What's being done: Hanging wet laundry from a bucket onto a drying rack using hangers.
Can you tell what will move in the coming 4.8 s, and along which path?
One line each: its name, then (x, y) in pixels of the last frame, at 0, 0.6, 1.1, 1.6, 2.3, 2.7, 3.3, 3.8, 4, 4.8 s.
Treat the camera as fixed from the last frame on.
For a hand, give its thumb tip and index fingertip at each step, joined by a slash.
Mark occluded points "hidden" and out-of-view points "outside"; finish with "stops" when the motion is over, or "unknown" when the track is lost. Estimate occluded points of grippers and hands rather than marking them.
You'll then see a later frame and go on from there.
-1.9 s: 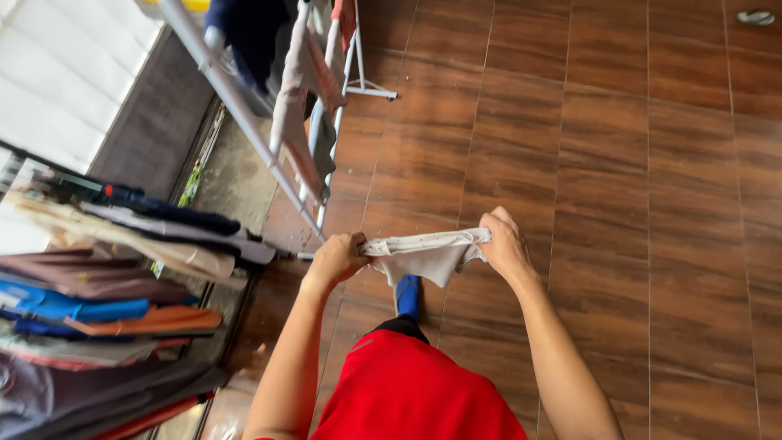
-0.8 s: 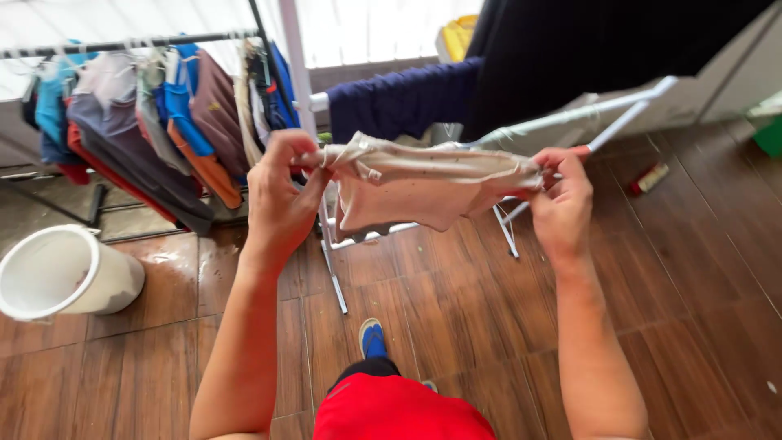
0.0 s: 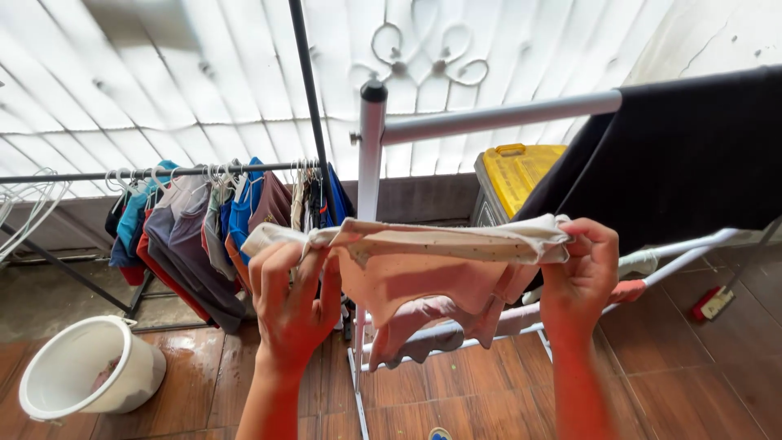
cream dotted underwear: (422, 263) (413, 259) (435, 241) (429, 251) (473, 222) (473, 222) hidden hidden hidden hidden
left hand: (332, 255)/(320, 241) (363, 226)/(287, 198) (355, 141)/(373, 156) (366, 218)/(338, 180) (317, 338)/(267, 294) outside outside outside outside outside
right hand: (543, 242)/(570, 228) (535, 217)/(565, 191) (500, 144)/(501, 119) (472, 225)/(474, 203) (429, 367)/(423, 359) outside outside outside outside (37, 361)/(36, 360)

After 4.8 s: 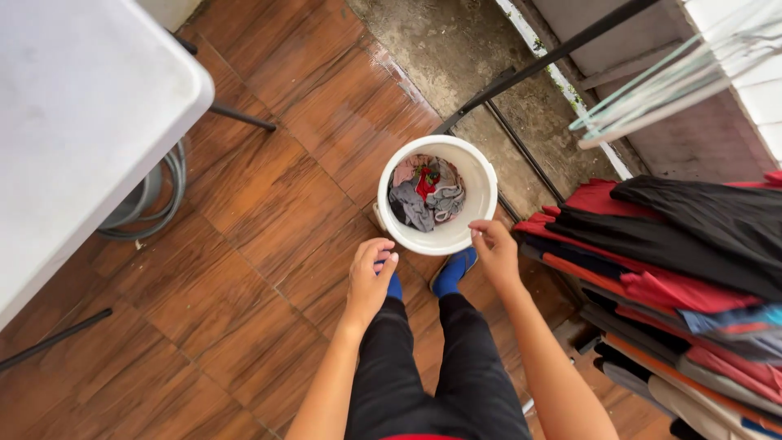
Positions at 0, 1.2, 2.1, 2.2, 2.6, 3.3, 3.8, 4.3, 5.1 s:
grey boxer shorts: (411, 205) (430, 221) (445, 283) (453, 295) (506, 262) (587, 253) (546, 221) (483, 204) (477, 161)
mint green wire hanger: (635, 83) (635, 83) (635, 83) (635, 83) (635, 83) (635, 83) (635, 83) (635, 83) (639, 56)
left hand: (394, 255)/(392, 245) (416, 233)/(417, 234) (412, 274)/(420, 263) (399, 266)/(427, 252) (488, 248)/(461, 240) (554, 222)/(538, 215) (517, 204)/(515, 197) (517, 164)/(511, 159) (478, 147)/(474, 146)
right hand: (474, 232)/(472, 224) (438, 235)/(435, 238) (493, 292)/(501, 279) (507, 289)/(506, 279) (553, 304)/(554, 271) (667, 276)/(677, 268) (603, 244)/(621, 204) (650, 63)/(688, 56) (655, 33)/(645, 43)

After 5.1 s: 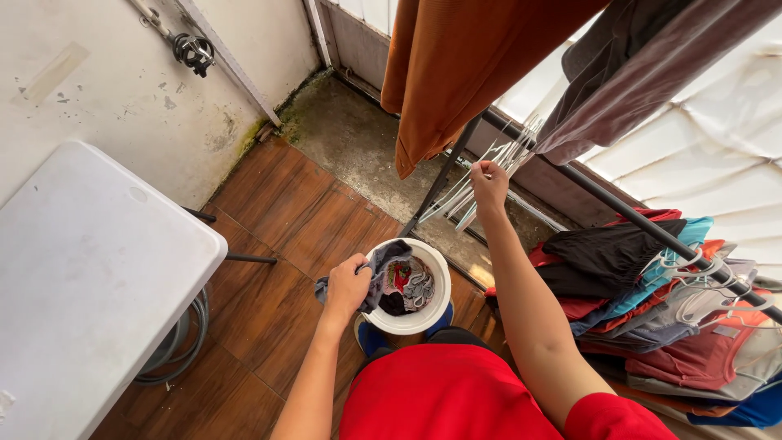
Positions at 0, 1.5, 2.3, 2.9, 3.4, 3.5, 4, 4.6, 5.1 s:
grey boxer shorts: (376, 271) (410, 280) (396, 262) (377, 266) (400, 269) (407, 270) (401, 253) (395, 265) (441, 272)
mint green wire hanger: (470, 177) (560, 235) (400, 226) (356, 206) (355, 209) (355, 212) (388, 245) (403, 260) hidden
left hand: (366, 267)/(367, 265) (379, 275)/(399, 271) (361, 259)/(372, 242) (349, 235)/(349, 241) (343, 239)/(344, 253) (349, 246)/(350, 262) (337, 267)/(326, 239) (353, 248)/(342, 235) (417, 264)/(411, 258)
right hand: (475, 162)/(473, 168) (565, 269)/(538, 293) (465, 253)/(463, 276) (405, 290)/(400, 257) (440, 256)/(446, 210) (451, 260)/(444, 209) (469, 223)/(464, 237) (436, 251)/(444, 253) (503, 304)/(515, 254)

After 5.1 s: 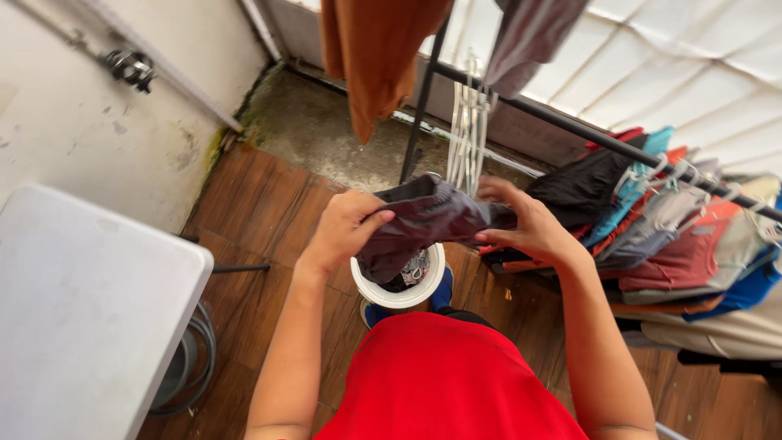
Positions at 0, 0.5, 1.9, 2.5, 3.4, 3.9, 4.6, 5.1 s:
grey boxer shorts: (422, 224) (479, 232) (556, 180) (534, 161) stops
pink patterned underwear: hidden hidden hidden hidden (368, 256) (368, 256) (370, 263) (385, 267)
left hand: (391, 214)/(385, 211) (442, 207)/(432, 205) (507, 243)/(507, 221) (470, 237)/(468, 222) (359, 271)/(355, 264) (363, 257)/(362, 253) (368, 288)/(373, 289) (385, 265)/(389, 253)
right hand: (480, 232)/(481, 182) (554, 274)/(554, 255) (555, 207)/(563, 196) (533, 228)/(548, 205) (411, 274)/(412, 256) (379, 270)/(376, 260) (383, 271)/(381, 275) (414, 298)/(409, 305)

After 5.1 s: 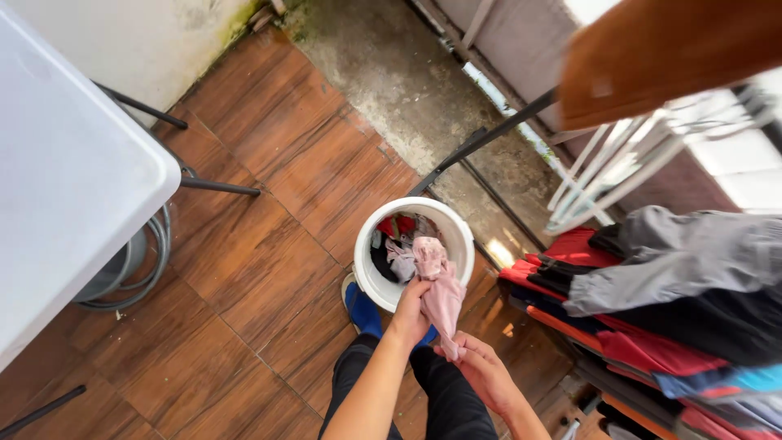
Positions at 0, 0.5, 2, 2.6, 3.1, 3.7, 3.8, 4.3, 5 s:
pink patterned underwear: (439, 293) (500, 331) (580, 356) (505, 275) (521, 277) (540, 282) (535, 282) (521, 271) (507, 271)
white wire hanger: hidden hidden hidden (702, 142) (702, 142) (635, 98) (643, 96) (679, 116) (651, 231)
left hand: (432, 280)/(439, 265) (471, 342)/(490, 307) (513, 312)/(507, 297) (459, 213)/(454, 218) (527, 237)/(509, 235) (534, 225)/(515, 228) (529, 225)/(510, 227) (525, 226)/(499, 225) (505, 220)/(491, 212)
right hand: (458, 346)/(446, 349) (508, 332)/(520, 291) (625, 328)/(654, 327) (521, 298)/(534, 292) (574, 154)/(592, 135) (597, 84)/(628, 85) (605, 81)/(629, 85) (662, 106)/(649, 119) (607, 208)/(591, 202)

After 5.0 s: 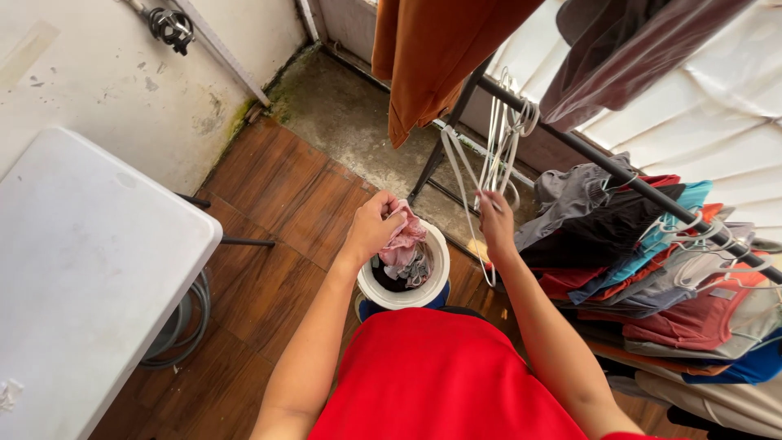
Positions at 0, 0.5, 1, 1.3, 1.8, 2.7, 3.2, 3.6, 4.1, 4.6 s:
pink patterned underwear: (402, 241) (404, 237) (404, 226) (398, 219) (418, 225) (434, 235) (457, 244) (462, 253) (468, 271) (505, 286)
white wire hanger: (474, 202) (500, 211) (433, 221) (422, 211) (429, 220) (444, 224) (471, 239) (469, 253) (493, 268) (532, 271)
left hand: (403, 215)/(395, 212) (411, 204)/(406, 207) (386, 196)/(381, 195) (348, 190)/(344, 192) (417, 229)/(413, 204) (401, 215)/(400, 214) (432, 234)/(433, 231) (435, 245)/(436, 243) (447, 252)/(447, 248) (507, 212)/(510, 187)
right hand: (483, 197)/(475, 196) (506, 209)/(491, 219) (446, 215)/(442, 221) (447, 208)/(447, 214) (430, 212)/(428, 204) (519, 247)/(505, 230) (506, 239)/(509, 237) (521, 259)/(522, 252) (500, 297)/(508, 261) (528, 309)/(529, 304)

